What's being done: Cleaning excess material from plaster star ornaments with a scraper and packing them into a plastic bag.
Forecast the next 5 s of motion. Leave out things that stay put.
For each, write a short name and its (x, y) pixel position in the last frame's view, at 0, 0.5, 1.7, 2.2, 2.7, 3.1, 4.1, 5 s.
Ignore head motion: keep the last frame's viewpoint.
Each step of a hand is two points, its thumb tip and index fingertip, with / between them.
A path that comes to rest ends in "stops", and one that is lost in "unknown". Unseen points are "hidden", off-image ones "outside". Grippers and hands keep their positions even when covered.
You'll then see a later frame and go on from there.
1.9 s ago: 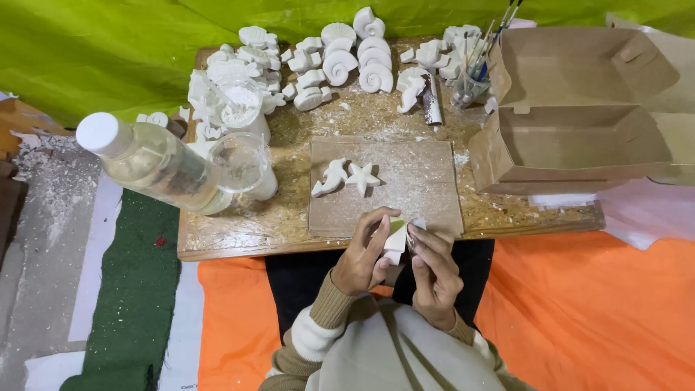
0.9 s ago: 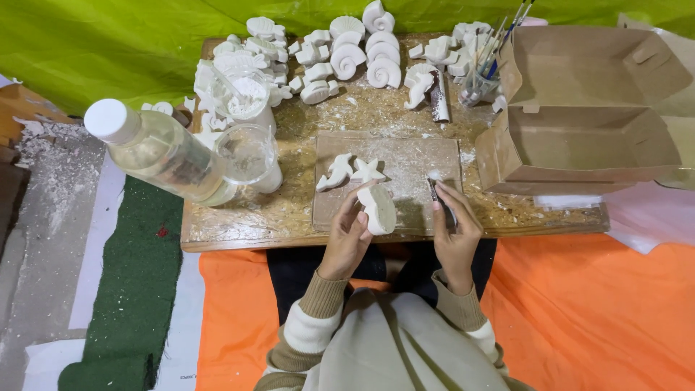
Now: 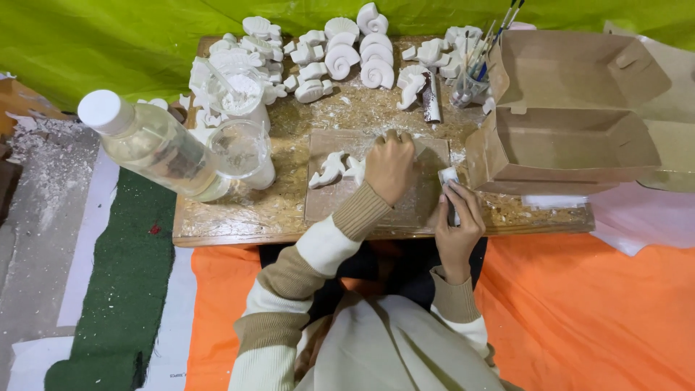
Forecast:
white plaster star: (429, 52) (429, 52) (429, 52) (429, 52) (429, 52) (423, 76) (401, 164) (394, 189)
dark sandpaper scraper with dusty white tip: (451, 193) (450, 194) (452, 194) (452, 192) (450, 191) (452, 188) (462, 202) (432, 208)
left hand: (419, 164)/(401, 144) (408, 162)/(401, 151) (342, 79)/(343, 54) (359, 87)/(353, 38) (417, 52)/(422, 41) (433, 53)/(440, 46) (383, 176)/(389, 153) (399, 208)/(383, 171)
right hand: (445, 193)/(442, 185) (444, 195)/(442, 187) (445, 198)/(446, 186) (445, 198)/(446, 186) (446, 193)/(442, 183) (447, 190)/(445, 178) (463, 206)/(465, 191) (430, 233)/(432, 210)

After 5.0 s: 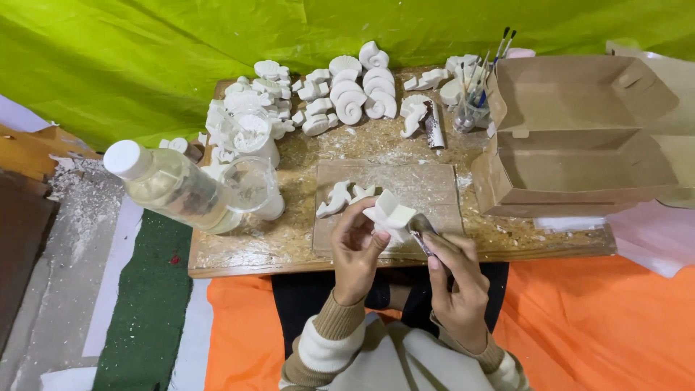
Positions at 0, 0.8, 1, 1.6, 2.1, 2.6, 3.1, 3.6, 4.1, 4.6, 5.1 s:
white plaster star: (389, 216) (391, 223) (389, 221) (392, 224) (390, 223) (378, 216) (383, 217) (383, 213) (391, 220) (394, 225) (403, 237)
dark sandpaper scraper with dusty white tip: (426, 235) (432, 237) (429, 236) (429, 234) (427, 234) (442, 227) (442, 228) (432, 223) (440, 223) (434, 224) (440, 230)
left hand: (394, 235)/(378, 200) (397, 239)/(383, 205) (394, 239)/(380, 204) (396, 242)/(381, 206) (391, 242)/(378, 206) (383, 238)/(368, 202) (391, 237)/(372, 205) (388, 230)/(377, 207) (390, 233)/(389, 211) (395, 241)/(388, 220) (411, 259)/(394, 231)
right hand: (425, 259)/(425, 237) (428, 258)/(425, 239) (430, 261)/(425, 240) (427, 257)/(422, 239) (424, 259)/(418, 241) (442, 250)/(436, 226) (432, 250)/(420, 229) (429, 235)/(404, 220) (430, 235)/(439, 221) (427, 233)/(414, 228) (429, 237)/(426, 230)

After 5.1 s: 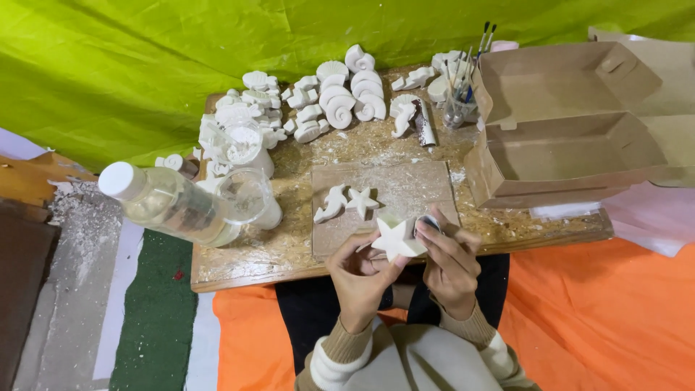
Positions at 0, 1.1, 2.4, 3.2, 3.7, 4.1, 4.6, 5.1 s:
white plaster star: (395, 240) (401, 241) (395, 231) (404, 225) (399, 224) (393, 227) (398, 233) (400, 231)
left hand: (402, 261)/(384, 234) (406, 264)/(385, 226) (397, 246)/(385, 216) (404, 239)/(397, 215) (402, 238)/(402, 214) (394, 236)/(387, 213) (406, 247)/(392, 222) (401, 237)/(401, 221)
right hand: (419, 238)/(415, 231) (420, 245)/(411, 236) (420, 231)/(404, 230) (436, 231)/(420, 228) (435, 238)/(423, 229) (441, 238)/(428, 233) (444, 263)/(422, 241) (448, 265)/(422, 241)

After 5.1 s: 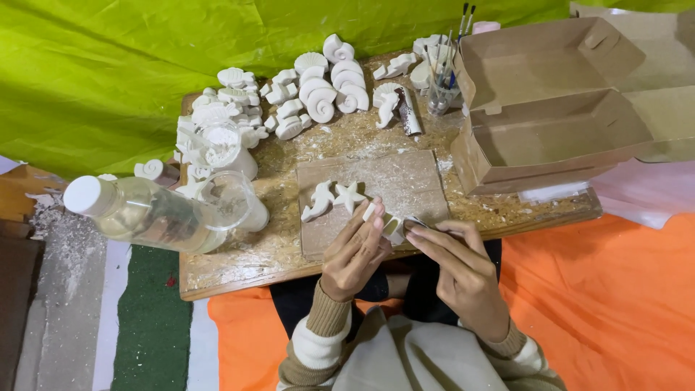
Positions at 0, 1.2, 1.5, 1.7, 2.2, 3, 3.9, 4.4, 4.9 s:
white plaster star: (386, 225) (383, 224) (383, 223) (384, 220) (380, 221) (379, 234) (382, 238) stops
dark sandpaper scraper with dusty white tip: (419, 229) (421, 227) (420, 227) (416, 223) (409, 225) (427, 213) (404, 227) stops
left hand: (388, 231)/(385, 216) (393, 236)/(381, 216) (390, 234)/(383, 214) (389, 229)/(384, 211) (381, 230)/(379, 209) (384, 251)/(349, 193) (387, 256)/(375, 217) stops
right hand: (437, 257)/(409, 234) (437, 256)/(410, 232) (438, 258)/(409, 235) (424, 254)/(403, 233) (422, 254)/(398, 233) (424, 227)/(409, 221) (414, 232)/(389, 235) (411, 232)/(385, 237) (409, 237)/(391, 242)

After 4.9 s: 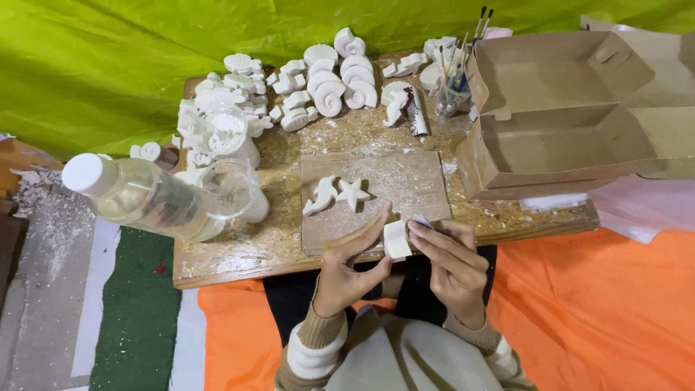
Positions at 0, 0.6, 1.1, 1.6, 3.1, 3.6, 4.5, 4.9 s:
white plaster star: (396, 240) (396, 238) (393, 233) (394, 235) (386, 225) (379, 216) (375, 220) (377, 221)
dark sandpaper scraper with dusty white tip: (421, 227) (418, 225) (435, 214) (444, 202) (431, 224) (410, 222) (437, 211) (424, 241)
left hand: (396, 255)/(389, 212) (395, 253)/(390, 213) (388, 248)/(368, 199) (390, 249)/(348, 194) (378, 228)/(382, 205) (387, 232)/(367, 190) (384, 242)/(374, 202) (386, 238)/(355, 202)
right hand: (424, 235)/(405, 239) (421, 232)/(398, 234) (436, 225)/(421, 218) (448, 210)/(408, 202) (425, 234)/(411, 219) (415, 235)/(394, 211) (436, 235)/(420, 198) (418, 260)/(411, 230)

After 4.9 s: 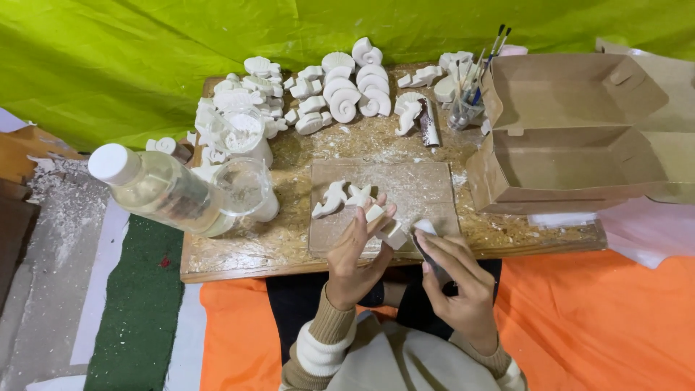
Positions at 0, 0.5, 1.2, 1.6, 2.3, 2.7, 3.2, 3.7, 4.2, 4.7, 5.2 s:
white plaster star: (386, 226) (386, 232) (386, 230) (390, 226) (387, 235) (393, 238) (396, 243) (395, 241) (388, 236) (390, 240) (381, 232)
dark sandpaper scraper with dusty white tip: (431, 248) (425, 246) (429, 250) (428, 241) (428, 231) (417, 231) (418, 229) (417, 231) (457, 226) (432, 230) (442, 214)
left hand: (392, 243)/(367, 205) (400, 244)/(365, 218) (396, 245)/(357, 211) (397, 249)/(365, 201) (396, 255)/(387, 205) (398, 257)/(393, 208) (401, 261)/(396, 213) (398, 259)/(394, 212) (395, 251)/(388, 203) (391, 250)/(391, 207) (370, 240)/(385, 200)
right hand: (424, 266)/(419, 237) (416, 270)/(403, 245) (425, 273)/(410, 246) (423, 268)/(408, 239) (419, 246)/(412, 232) (418, 245)/(402, 235) (421, 241)/(402, 234) (417, 243)/(401, 237) (463, 232)/(463, 202) (421, 243)/(393, 240) (435, 227)/(421, 201)

